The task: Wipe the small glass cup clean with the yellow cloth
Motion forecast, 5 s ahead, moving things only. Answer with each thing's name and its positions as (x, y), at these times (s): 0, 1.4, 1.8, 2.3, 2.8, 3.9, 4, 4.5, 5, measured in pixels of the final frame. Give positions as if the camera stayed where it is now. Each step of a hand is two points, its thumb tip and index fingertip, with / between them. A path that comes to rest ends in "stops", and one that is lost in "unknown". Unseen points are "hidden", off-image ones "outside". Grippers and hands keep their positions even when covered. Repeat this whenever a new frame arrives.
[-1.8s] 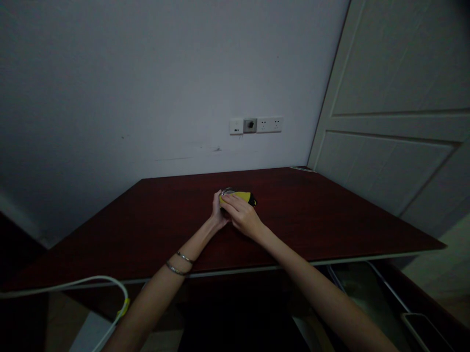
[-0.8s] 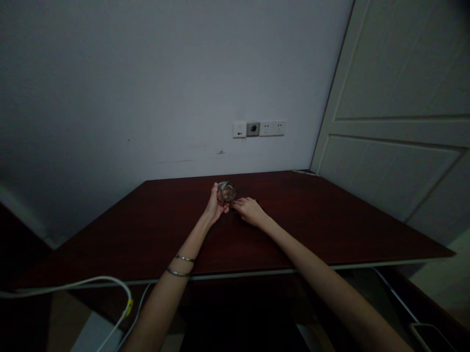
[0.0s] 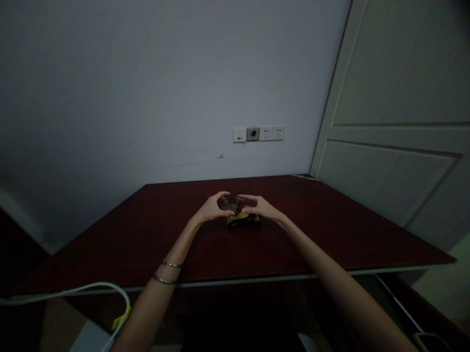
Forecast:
small glass cup: (231, 203) (299, 203) (300, 204) (299, 205) (293, 207) (293, 207) (293, 207) (293, 207) (297, 205)
left hand: (232, 214)/(231, 195) (300, 213)/(288, 187) stops
right hand: (242, 212)/(237, 196) (302, 210)/(294, 197) (303, 212)/(295, 199) (302, 213)/(295, 200) (297, 185)/(292, 177) (249, 204)/(245, 199) (251, 198)/(246, 191) (295, 199)/(301, 175) (299, 215)/(298, 192)

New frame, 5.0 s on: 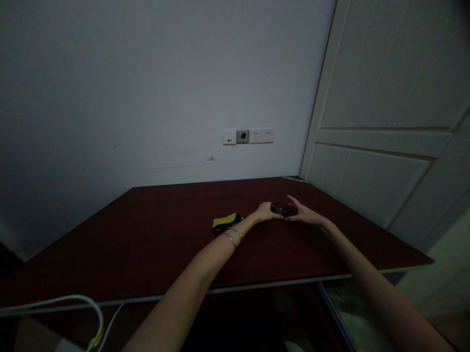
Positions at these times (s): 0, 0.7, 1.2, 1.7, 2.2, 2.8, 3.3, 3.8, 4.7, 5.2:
small glass cup: (283, 209) (270, 200) (212, 197) (179, 209) (173, 215) stops
yellow cloth with black edge: (227, 222) (227, 222) (227, 222) (227, 222) (227, 222) (227, 222) (227, 222) (224, 223) (199, 214) (175, 229)
left hand: (284, 220)/(279, 210) (268, 209)/(265, 199) (209, 205)/(213, 195) (174, 217)/(181, 207) (169, 224)/(177, 212) (168, 224)/(176, 212) (180, 201)/(181, 188) (205, 208)/(208, 197) (190, 227)/(198, 224) (152, 236)/(157, 235)
right hand: (286, 218)/(286, 195) (273, 208)/(277, 189) (215, 205)/(221, 185) (179, 218)/(191, 196) (173, 224)/(184, 201) (172, 226)/(186, 200) (222, 211)/(222, 202) (229, 220)/(225, 212) (223, 198)/(219, 180) (202, 222)/(198, 215)

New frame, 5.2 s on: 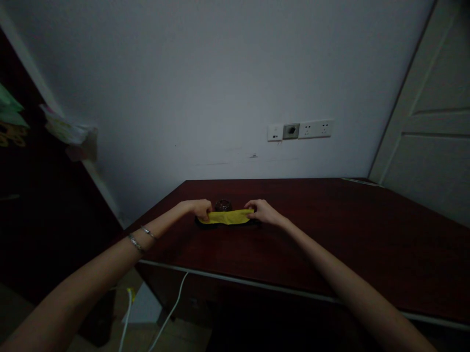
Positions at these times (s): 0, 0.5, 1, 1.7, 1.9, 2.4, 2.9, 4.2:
small glass cup: (223, 206) (223, 206) (223, 206) (223, 204) (222, 205) (223, 203) (228, 203) (276, 206)
yellow cloth with black edge: (228, 217) (227, 212) (225, 209) (224, 209) (223, 210) (223, 209) (228, 209) (275, 211)
left hand: (206, 220)/(209, 220) (207, 215)/(208, 213) (209, 212)/(210, 210) (211, 200)/(209, 196) (211, 196)/(212, 196) (211, 196)/(217, 199) (217, 193)/(223, 195) (261, 195)/(268, 197)
right hand: (249, 215)/(245, 208) (246, 208)/(242, 205) (241, 201)/(239, 202) (235, 199)/(236, 196) (235, 196)/(235, 194) (234, 195)/(230, 196) (239, 196)/(235, 195) (288, 198)/(280, 196)

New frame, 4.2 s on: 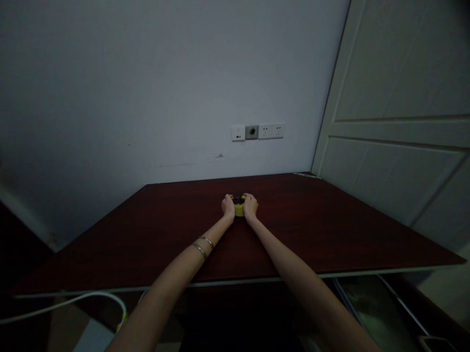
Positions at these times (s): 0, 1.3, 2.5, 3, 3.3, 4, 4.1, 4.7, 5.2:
yellow cloth with black edge: (239, 209) (234, 209) (241, 193) (237, 197) (238, 200) (239, 202) (239, 202) (239, 202) (244, 205)
left hand: (227, 196)/(233, 196) (204, 191)/(209, 188) (234, 193)/(231, 183) (240, 213)/(232, 196) (241, 213)/(230, 195) (241, 213)/(235, 202) stops
right hand: (250, 196)/(243, 194) (245, 210)/(241, 208) (243, 195)/(240, 189) (243, 198)/(234, 194) (242, 204)/(236, 202) (246, 202)/(236, 207) (245, 203)/(236, 208) (243, 208)/(241, 204) (241, 212)/(244, 211)

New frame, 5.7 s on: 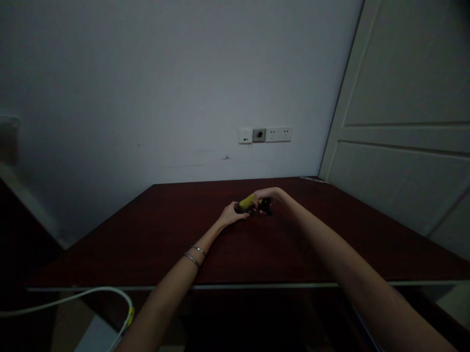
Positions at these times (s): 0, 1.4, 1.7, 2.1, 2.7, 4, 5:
yellow cloth with black edge: (251, 202) (237, 184) (247, 204) (248, 205) (246, 205) (242, 185) (249, 191)
left hand: (248, 216)/(241, 205) (240, 185)/(243, 180) (244, 199)/(251, 198) (245, 204)/(252, 200) (245, 204)/(247, 201) (246, 180)/(241, 183) (237, 190)/(237, 191)
right hand: (254, 207)/(253, 210) (248, 209)/(253, 189) (245, 219)/(249, 193) (244, 218)/(250, 194) (242, 218)/(247, 204) unknown

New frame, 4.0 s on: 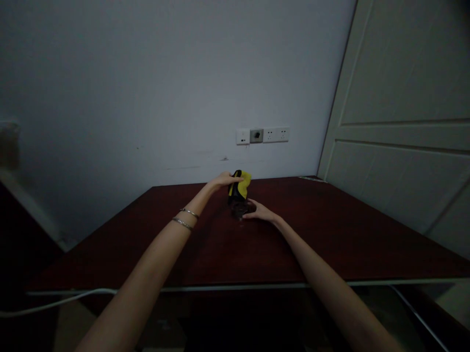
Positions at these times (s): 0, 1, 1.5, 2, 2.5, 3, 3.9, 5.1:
yellow cloth with black edge: (239, 186) (247, 192) (237, 206) (239, 208) (239, 208) (241, 208) (243, 206) (245, 205)
left hand: (243, 181)/(239, 185) (235, 191)/(235, 192) (244, 220)/(240, 201) (244, 220)/(239, 207) (244, 220)/(238, 207) (245, 220)/(239, 207) (243, 221)/(236, 200) (249, 220)/(241, 207)

